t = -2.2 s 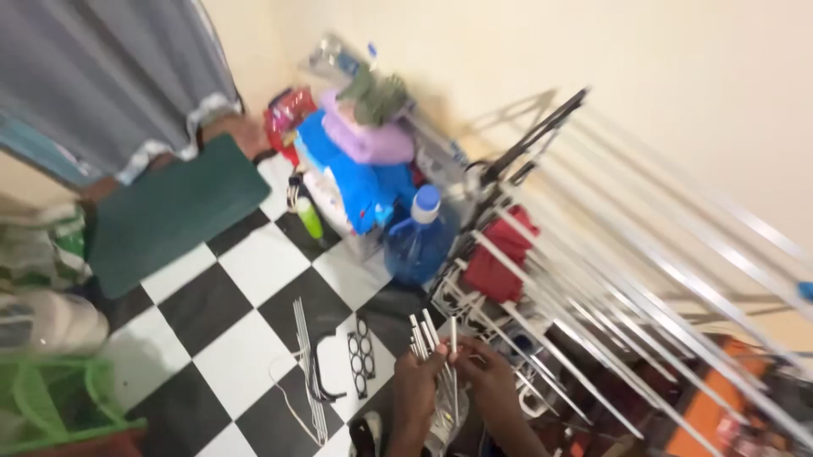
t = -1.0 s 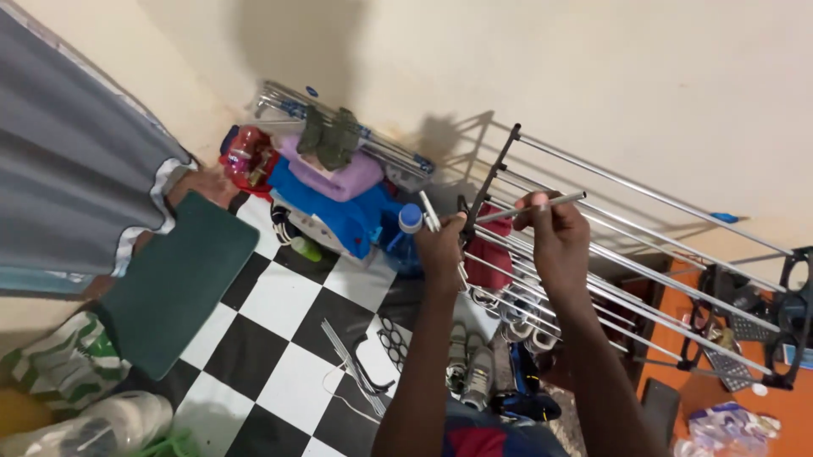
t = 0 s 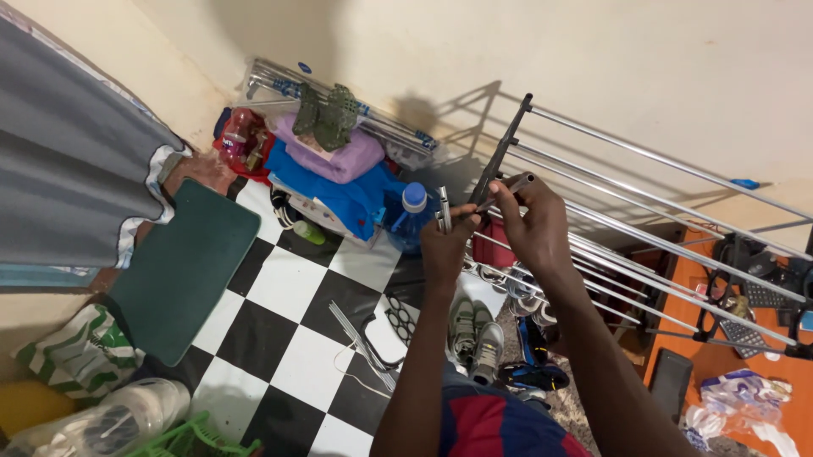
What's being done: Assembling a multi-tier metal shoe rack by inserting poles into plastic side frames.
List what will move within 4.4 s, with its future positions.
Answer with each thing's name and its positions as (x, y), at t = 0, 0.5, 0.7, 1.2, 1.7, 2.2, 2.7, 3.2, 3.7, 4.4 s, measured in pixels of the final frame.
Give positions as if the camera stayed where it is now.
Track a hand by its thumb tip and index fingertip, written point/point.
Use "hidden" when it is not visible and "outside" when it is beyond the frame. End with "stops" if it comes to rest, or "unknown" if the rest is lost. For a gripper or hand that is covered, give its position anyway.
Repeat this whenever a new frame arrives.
bunch of metal tubes: (445, 212) (450, 214) (452, 220) (473, 224) (481, 222) (475, 224) (445, 214) (514, 234) (597, 232) (793, 320)
left hand: (475, 217)/(472, 207) (475, 210)/(472, 203) (474, 211)/(472, 203) (473, 216)/(472, 204) (482, 219)/(477, 202) (483, 216)/(483, 209) (464, 206)/(485, 212) (521, 224)/(545, 241) (631, 237)/(612, 261) outside/(782, 341)
right hand: (494, 185)/(496, 193) (482, 201)/(489, 200) (485, 198)/(490, 202) (478, 167)/(489, 181) (500, 160)/(499, 185) (515, 154)/(515, 197) (522, 155)/(500, 179) (552, 281)/(564, 272) (610, 308)/(617, 290) outside

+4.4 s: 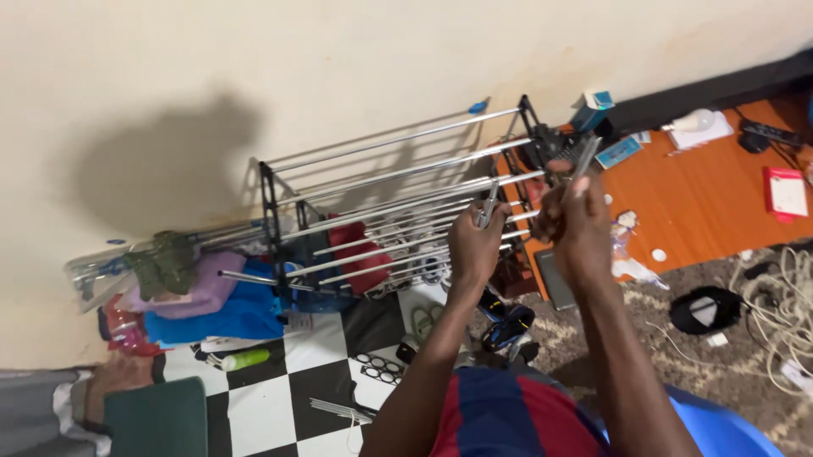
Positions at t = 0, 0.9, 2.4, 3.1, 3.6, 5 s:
metal upright pole: (575, 175) (644, 186) (611, 197) (609, 199) (599, 186) (599, 186)
metal upright pole: hidden hidden hidden hidden (550, 177) (569, 72)
bunch of metal tubes: (488, 207) (560, 203) (563, 214) (551, 195) (541, 194) (515, 107)
left hand: (510, 206)/(499, 222) (584, 207)/(569, 204) (580, 214)/(559, 206) (567, 200)/(569, 201) (562, 200)/(554, 219) (532, 102)/(531, 105)
right hand: (567, 181)/(549, 180) (722, 161)/(666, 190) (655, 165)/(628, 199) (668, 172)/(660, 155) (563, 174)/(546, 173) (615, 21)/(595, 59)

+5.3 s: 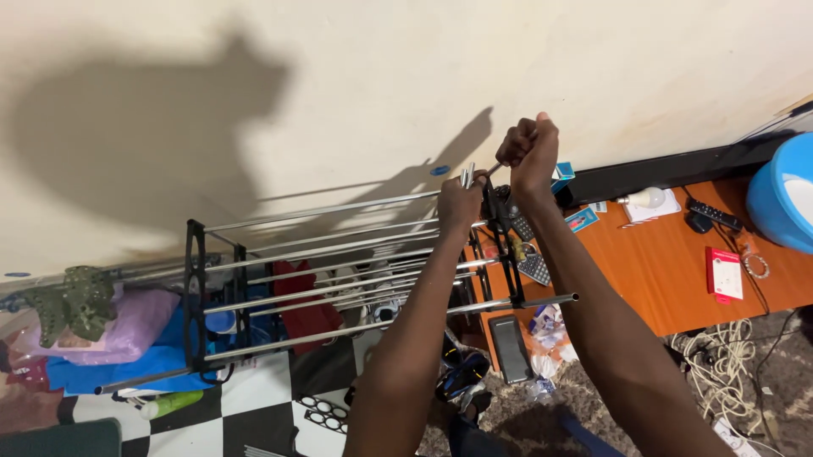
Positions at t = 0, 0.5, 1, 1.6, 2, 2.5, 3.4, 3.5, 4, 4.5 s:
metal upright pole: (512, 154) (505, 160) (503, 153) (486, 132) stops
metal upright pole: hidden hidden hidden hidden hidden (301, 238) (187, 184) (186, 183) (180, 183) (178, 184)
bunch of metal tubes: (466, 178) (470, 180) (444, 202) (376, 248) (315, 267) (240, 310) (211, 221) (211, 220) (210, 224) (201, 222)
left hand: (485, 177)/(484, 178) (487, 177)/(487, 178) (454, 167)/(463, 170) (327, 215)/(367, 183) (271, 246)/(309, 203) (227, 285)/(274, 263) (221, 207)/(228, 203) (220, 206)/(230, 201) (216, 210)/(228, 204) (204, 208)/(217, 202)
right hand: (545, 114)/(535, 149) (523, 120)/(523, 155) (526, 114)/(506, 146) (422, 262)/(417, 249) (357, 292)/(359, 275) (330, 219)/(335, 219) (189, 137)/(204, 164) (186, 139)/(196, 165) (171, 145)/(186, 173) (171, 145)/(194, 178)

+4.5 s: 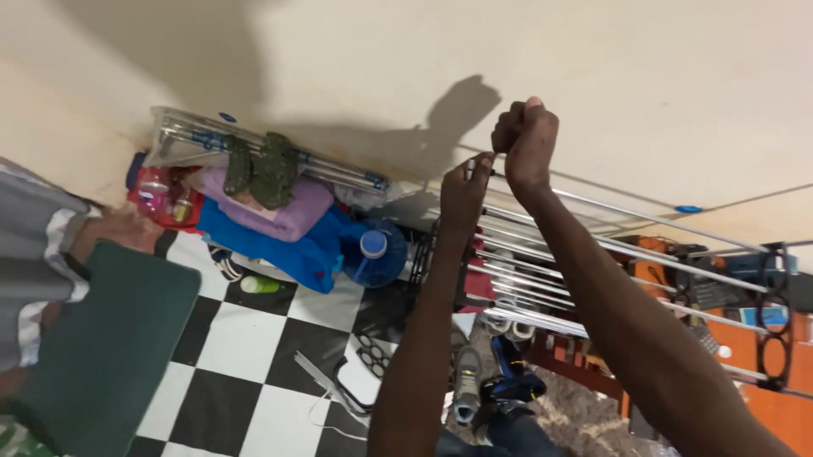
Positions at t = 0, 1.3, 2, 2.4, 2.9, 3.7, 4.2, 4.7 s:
bunch of metal tubes: (470, 170) outside outside outside (347, 419) (338, 402) stops
left hand: (488, 162)/(491, 159) (459, 414)/(468, 367) outside/(392, 454) outside/(349, 445) (355, 396)/(360, 398) (348, 391)/(336, 386) (367, 384)/(359, 385) (387, 348)/(386, 343)
right hand: (540, 98)/(530, 139) (488, 445)/(483, 435) outside (374, 412)/(370, 408) (384, 381)/(384, 381) (378, 361)/(379, 360) (377, 360)/(381, 355) (410, 336)/(409, 335)

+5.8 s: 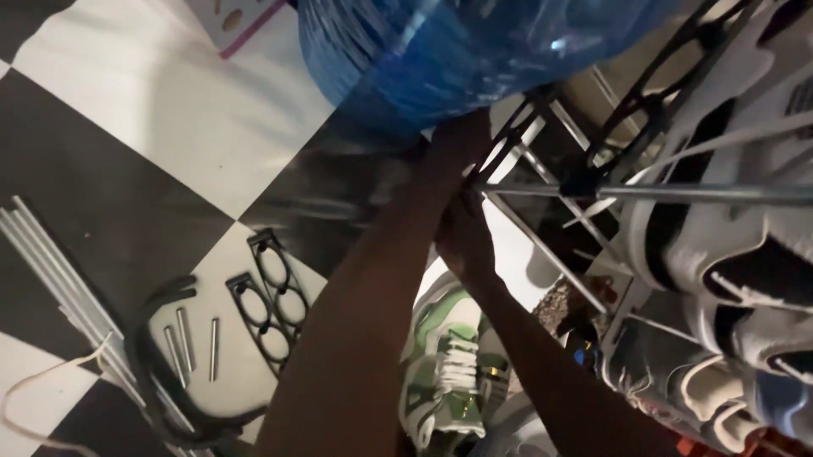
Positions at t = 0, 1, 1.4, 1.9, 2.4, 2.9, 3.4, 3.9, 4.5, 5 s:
short metal tube: hidden (312, 232) (245, 264) (231, 284) hidden hidden hidden hidden hidden hidden
black plastic side frame: (263, 328) (263, 328) (263, 328) (295, 279) (189, 393) hidden hidden hidden hidden hidden
black plastic side frame: (283, 287) (283, 287) (283, 287) (317, 263) (304, 407) hidden hidden hidden hidden hidden
left hand: (491, 125)/(492, 96) (297, 283)/(283, 263) (246, 313)/(235, 296) (316, 287)/(288, 296) (227, 382)/(225, 370) unknown
right hand: (437, 223)/(434, 194) (336, 229)/(341, 227) (335, 261)/(336, 258) (339, 260)/(355, 246) (345, 346)/(350, 352) unknown

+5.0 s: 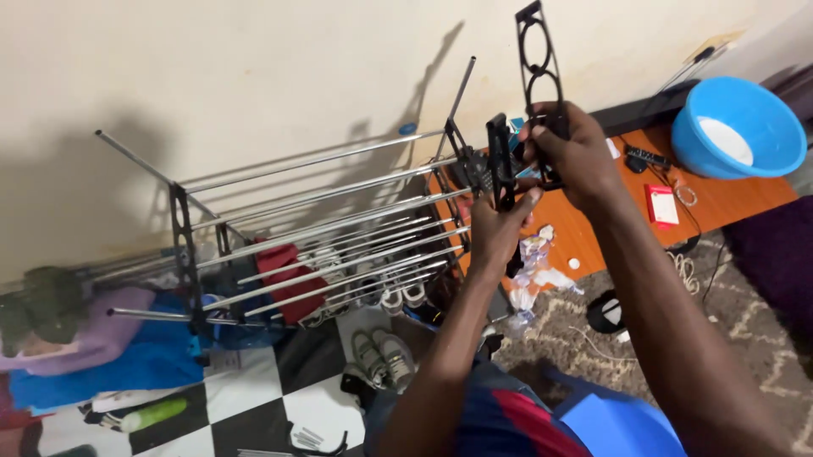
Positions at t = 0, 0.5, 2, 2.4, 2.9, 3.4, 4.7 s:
black plastic side frame: (503, 175) (509, 189) (493, 194) (495, 194) (495, 190) (499, 191) (438, 58)
black plastic side frame: (542, 95) (521, 105) (493, 113) (496, 112) (498, 118) (496, 120) (480, 114)
left hand: (536, 188)/(536, 184) (543, 198)/(545, 194) (539, 203)/(542, 195) (539, 202)/(542, 196) (539, 199)/(540, 194) (543, 201)/(544, 196) (467, 62)/(470, 54)
right hand: (537, 128)/(535, 109) (530, 138)/(524, 121) (522, 146)/(517, 135) (521, 145)/(519, 131) (512, 132)/(517, 150) (515, 152)/(522, 164) (483, 72)/(478, 86)

